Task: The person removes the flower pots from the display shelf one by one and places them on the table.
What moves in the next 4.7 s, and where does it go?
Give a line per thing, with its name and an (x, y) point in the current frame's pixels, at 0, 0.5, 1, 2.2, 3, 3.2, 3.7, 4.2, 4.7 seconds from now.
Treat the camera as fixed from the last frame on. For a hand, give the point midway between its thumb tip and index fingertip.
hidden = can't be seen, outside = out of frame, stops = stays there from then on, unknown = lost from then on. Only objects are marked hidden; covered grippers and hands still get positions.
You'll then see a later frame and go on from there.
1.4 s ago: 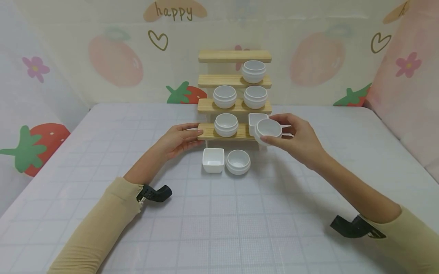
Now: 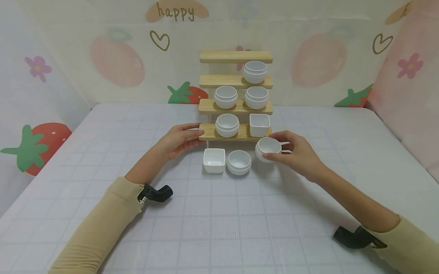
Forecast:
round white flower pot: (268, 150) (268, 154) (267, 158) (266, 164) stops
right hand: (261, 145) (259, 149) (259, 153) (257, 160) (258, 159) (259, 158) (260, 155) (262, 150) (264, 145)

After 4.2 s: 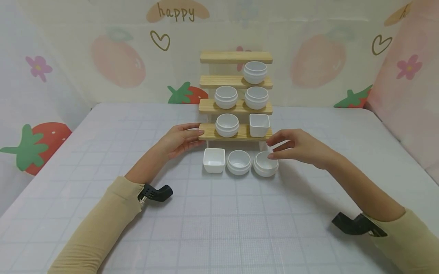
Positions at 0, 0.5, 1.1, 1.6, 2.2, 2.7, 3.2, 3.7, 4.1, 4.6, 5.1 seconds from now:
right hand: (262, 150) (263, 145) (265, 136) (269, 124) (270, 110) (270, 101) (268, 93) (266, 85) (265, 79) (261, 75) (260, 73)

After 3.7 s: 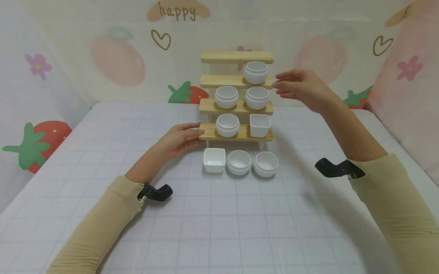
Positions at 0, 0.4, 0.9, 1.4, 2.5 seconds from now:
right hand: (267, 86) (266, 79) (262, 75) (261, 73) (253, 73)

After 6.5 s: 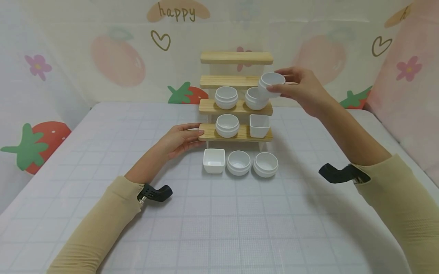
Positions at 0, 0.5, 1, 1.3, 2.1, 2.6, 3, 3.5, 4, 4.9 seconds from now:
round white flower pot: (272, 85) (275, 91) (279, 98) (281, 103) (287, 118) (293, 128) (294, 135) (296, 142) (295, 148) (293, 156)
right hand: (264, 84) (266, 90) (270, 96) (272, 101) (278, 115) (283, 124) (285, 131) (286, 137) (285, 143) (284, 151)

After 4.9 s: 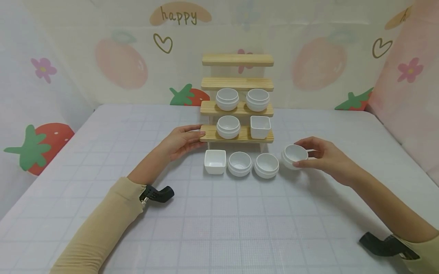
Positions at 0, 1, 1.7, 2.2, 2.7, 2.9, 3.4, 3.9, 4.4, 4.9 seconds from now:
round white flower pot: (294, 157) (294, 164) stops
right hand: (285, 152) (284, 160) (283, 162) (283, 162) (284, 159) (285, 158) (288, 154) (292, 149) (295, 146) (295, 140)

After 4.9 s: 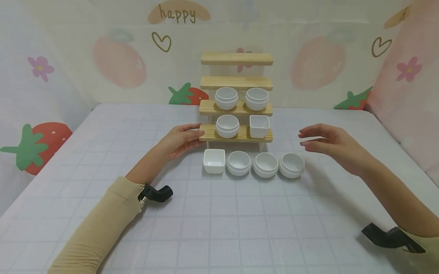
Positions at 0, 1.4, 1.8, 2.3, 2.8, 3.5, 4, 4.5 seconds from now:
right hand: (294, 139) (283, 122) (278, 118) (272, 114) (265, 109) (255, 105) (246, 105) (238, 104)

